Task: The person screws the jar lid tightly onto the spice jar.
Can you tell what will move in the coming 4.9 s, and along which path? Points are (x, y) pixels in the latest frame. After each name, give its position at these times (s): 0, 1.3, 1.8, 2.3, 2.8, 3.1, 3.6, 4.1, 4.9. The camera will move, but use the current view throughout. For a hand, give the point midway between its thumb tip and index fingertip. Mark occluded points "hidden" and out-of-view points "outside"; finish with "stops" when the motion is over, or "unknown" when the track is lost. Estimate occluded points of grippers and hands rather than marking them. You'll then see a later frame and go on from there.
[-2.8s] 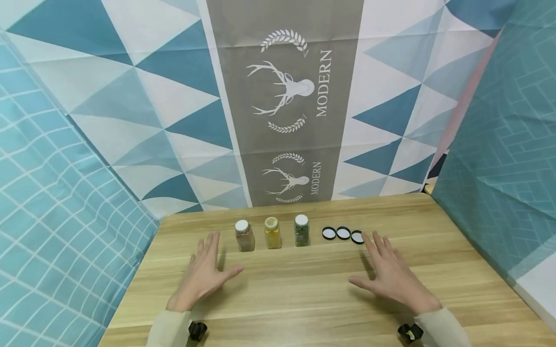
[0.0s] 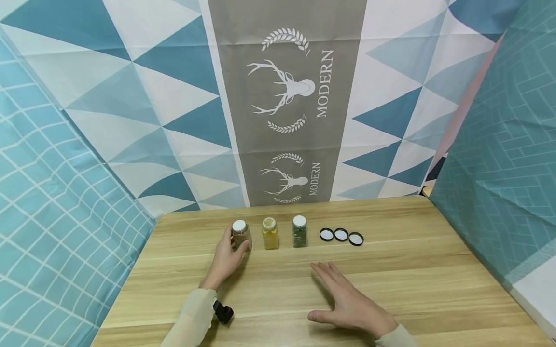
glass jar of brown spice: (242, 235) (244, 243) (249, 251) (259, 257) (266, 258) (270, 261) (274, 262) (277, 265) (282, 268)
left hand: (235, 232) (234, 241) (240, 251) (251, 258) (260, 260) (263, 261) (267, 264) (271, 267) (277, 271)
right hand: (306, 290) (320, 289) (316, 284) (305, 276) (294, 274) (290, 272) (284, 270) (283, 267) (280, 266)

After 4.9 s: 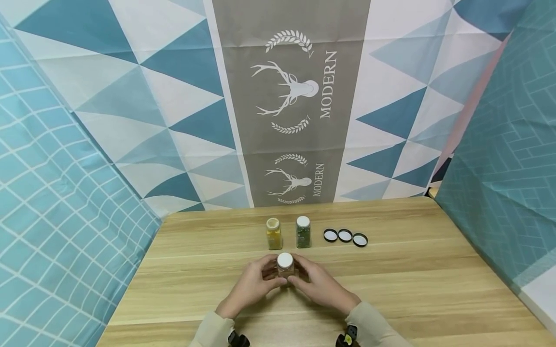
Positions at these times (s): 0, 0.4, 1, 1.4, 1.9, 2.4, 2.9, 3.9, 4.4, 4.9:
glass jar of brown spice: (286, 268) (287, 270) (290, 271) (293, 273) (296, 275) (299, 277) (301, 278) (305, 279) stops
left hand: (281, 271) (282, 272) (286, 275) (289, 278) (291, 280) (295, 283) (298, 283) (302, 281) stops
right hand: (283, 267) (284, 268) (289, 271) (291, 272) (293, 275) (297, 278) (300, 278) stops

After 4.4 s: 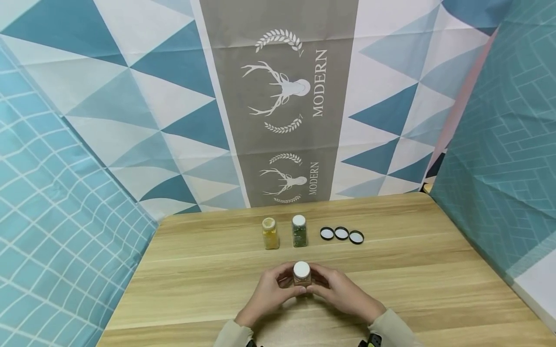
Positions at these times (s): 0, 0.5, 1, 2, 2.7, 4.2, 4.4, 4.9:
right hand: (299, 278) (299, 279) (318, 266) (344, 238) (347, 233) (350, 239) stops

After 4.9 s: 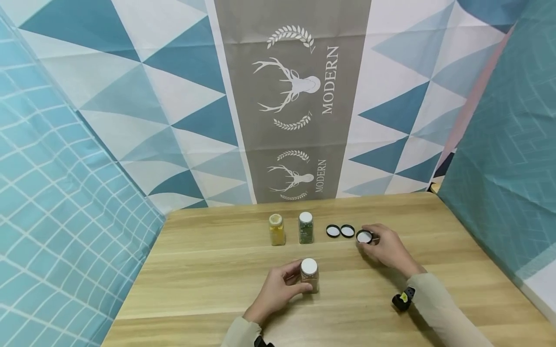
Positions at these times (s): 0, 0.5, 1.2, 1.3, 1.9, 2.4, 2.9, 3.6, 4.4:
black jar lid with white liner: (364, 237) (362, 238) (351, 243) (351, 243) (350, 244) (349, 244) (347, 245) (341, 249) (336, 256)
right hand: (358, 237) (355, 239) (345, 244) (344, 244) (343, 246) (343, 245) (339, 247) (333, 252) (328, 260)

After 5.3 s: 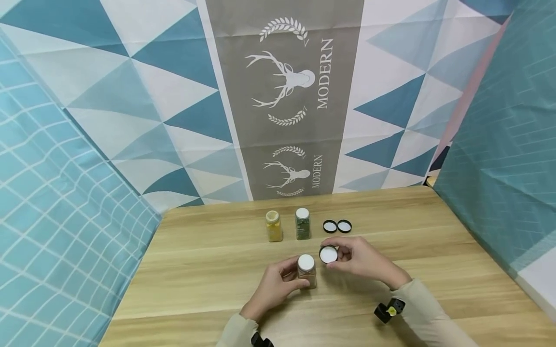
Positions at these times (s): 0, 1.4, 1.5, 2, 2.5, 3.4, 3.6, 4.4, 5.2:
black jar lid with white liner: (328, 254) (323, 259) (323, 259) (322, 258) (318, 256) (307, 259) (306, 260) stops
right hand: (320, 259) (315, 264) (314, 264) (313, 262) (310, 260) (298, 266) (298, 267) stops

